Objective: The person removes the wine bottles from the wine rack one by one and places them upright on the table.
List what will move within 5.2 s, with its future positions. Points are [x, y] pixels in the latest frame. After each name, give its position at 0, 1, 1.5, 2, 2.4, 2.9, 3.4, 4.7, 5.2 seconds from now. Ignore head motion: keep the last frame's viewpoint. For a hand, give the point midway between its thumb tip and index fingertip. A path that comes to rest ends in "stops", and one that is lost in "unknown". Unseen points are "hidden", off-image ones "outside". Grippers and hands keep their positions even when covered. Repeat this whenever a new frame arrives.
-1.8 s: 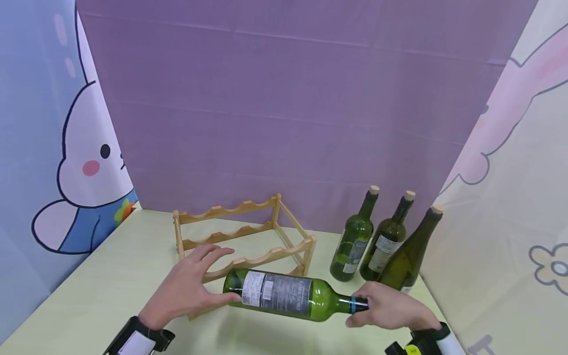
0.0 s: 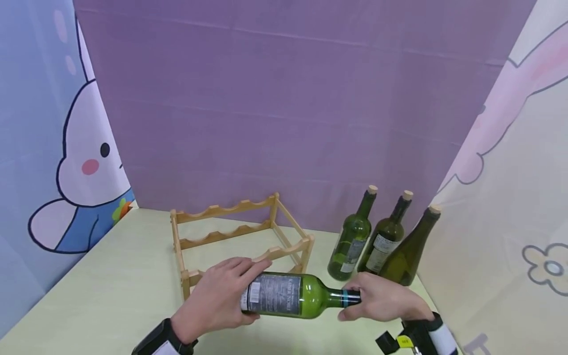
green wine bottle with teal neck band: [288, 296] [283, 277] [280, 276] [284, 276] [288, 282] [295, 288] [298, 292] [308, 296] [317, 294]
left hand: [264, 285] [256, 285] [262, 293] [272, 298] [278, 299] [285, 305] [287, 307] [274, 296] [256, 286]
right hand: [338, 309] [329, 254] [337, 235] [328, 231] [313, 225] [297, 231] [297, 247] [314, 247] [320, 246]

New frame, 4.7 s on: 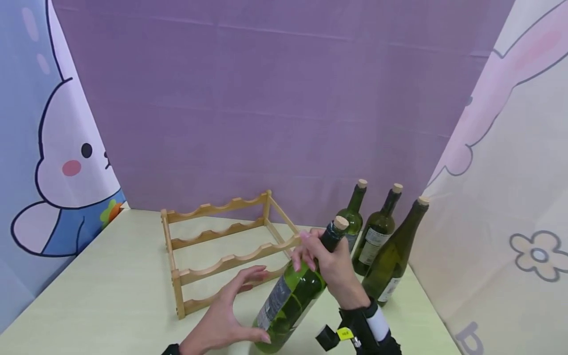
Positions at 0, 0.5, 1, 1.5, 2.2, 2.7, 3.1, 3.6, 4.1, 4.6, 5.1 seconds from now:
green wine bottle with teal neck band: [298, 291] [307, 289] [319, 288] [328, 284] [342, 273] [349, 266] [354, 260] [356, 254] stops
left hand: [266, 292] [248, 283] [228, 267] [220, 266] [214, 272] stops
right hand: [303, 242] [309, 241] [320, 241] [329, 239] [341, 231] [348, 224] [352, 218] [352, 213] [351, 212] [349, 214] [347, 216]

